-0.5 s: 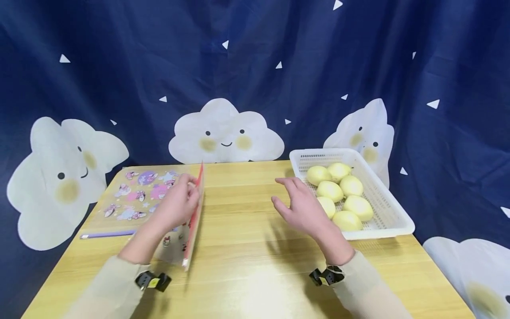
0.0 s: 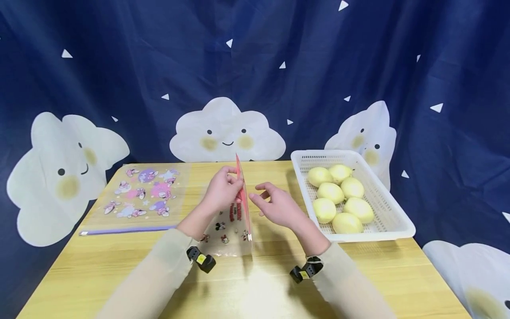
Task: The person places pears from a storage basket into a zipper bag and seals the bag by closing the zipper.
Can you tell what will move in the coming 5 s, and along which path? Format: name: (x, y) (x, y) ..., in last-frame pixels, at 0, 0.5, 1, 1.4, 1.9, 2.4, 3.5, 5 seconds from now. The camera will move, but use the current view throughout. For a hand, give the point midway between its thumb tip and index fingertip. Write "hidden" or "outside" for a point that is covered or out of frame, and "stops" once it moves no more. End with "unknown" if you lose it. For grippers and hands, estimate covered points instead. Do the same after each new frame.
clear cartoon-print bag with red zipper: (231, 220) (234, 213) (236, 214) (230, 198) (233, 194) (238, 207) stops
left hand: (240, 177) (243, 172) (245, 182) (215, 173) (218, 168) (232, 173) (239, 172) (240, 173)
right hand: (251, 191) (251, 193) (251, 189) (271, 179) (276, 180) (272, 179) (304, 165) (318, 213)

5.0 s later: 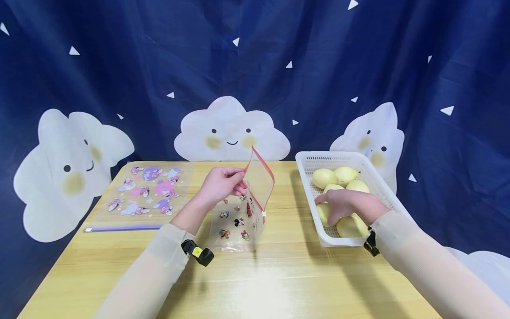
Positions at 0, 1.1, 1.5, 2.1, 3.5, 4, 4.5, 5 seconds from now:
yellow pear: (328, 213) (318, 164) (288, 159) (253, 166) hidden hidden (237, 205) (237, 205)
right hand: (323, 216) (316, 159) (287, 154) (257, 162) unknown

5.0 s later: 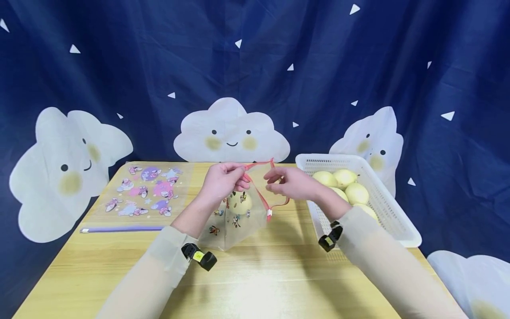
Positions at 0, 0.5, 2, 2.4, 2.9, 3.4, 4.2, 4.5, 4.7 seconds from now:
yellow pear: (339, 195) (339, 195) (334, 200) (333, 201) (331, 198) (328, 181) (287, 169) (278, 175) (273, 181)
right hand: (265, 184) (305, 176) (331, 197) (331, 203) (329, 195) (328, 177) (287, 166) (276, 172) (270, 178)

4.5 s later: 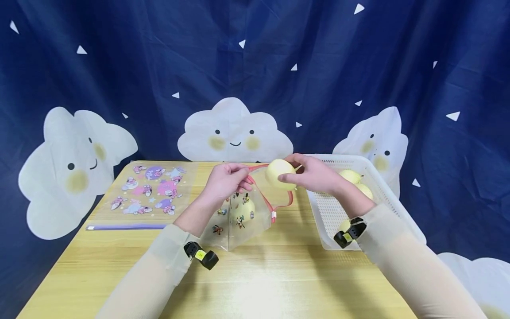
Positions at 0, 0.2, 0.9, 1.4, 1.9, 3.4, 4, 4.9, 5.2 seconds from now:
yellow pear: (281, 175) (276, 181) (263, 194) (253, 196) (245, 198) (242, 195) stops
right hand: (279, 172) (273, 177) (258, 193) (250, 191) (254, 192) (321, 167) (331, 168) (323, 185) (323, 186)

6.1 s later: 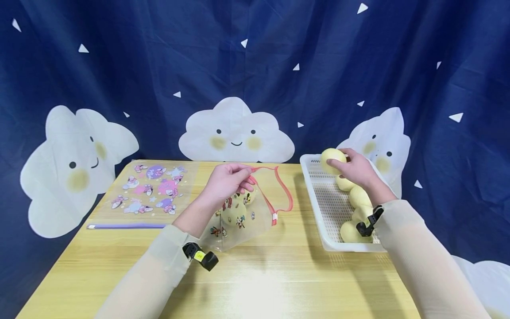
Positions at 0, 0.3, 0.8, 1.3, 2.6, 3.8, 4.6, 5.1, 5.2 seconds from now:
clear cartoon-print bag with red zipper: (243, 207) (243, 208) (243, 207) (243, 207) (238, 197) stops
yellow pear: (333, 161) (321, 154) (295, 159) (276, 181) hidden (237, 214) stops
left hand: (252, 171) (252, 171) (252, 171) (252, 171) (250, 160) (246, 163) stops
right hand: (331, 155) (320, 148) (298, 155) (274, 175) (243, 188) (304, 167) (360, 179) unknown

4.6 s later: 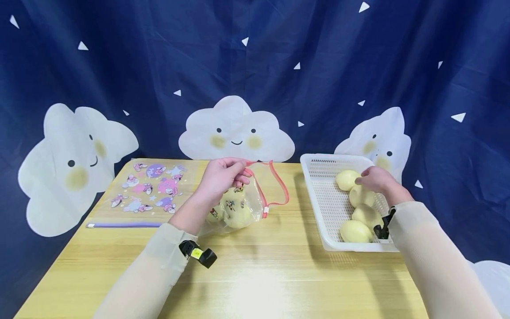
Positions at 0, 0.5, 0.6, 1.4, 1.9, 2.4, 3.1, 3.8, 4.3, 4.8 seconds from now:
yellow pear: (362, 197) (359, 197) (358, 197) (356, 186) (344, 163) (308, 158) (267, 182) (256, 188) (249, 192) (249, 192)

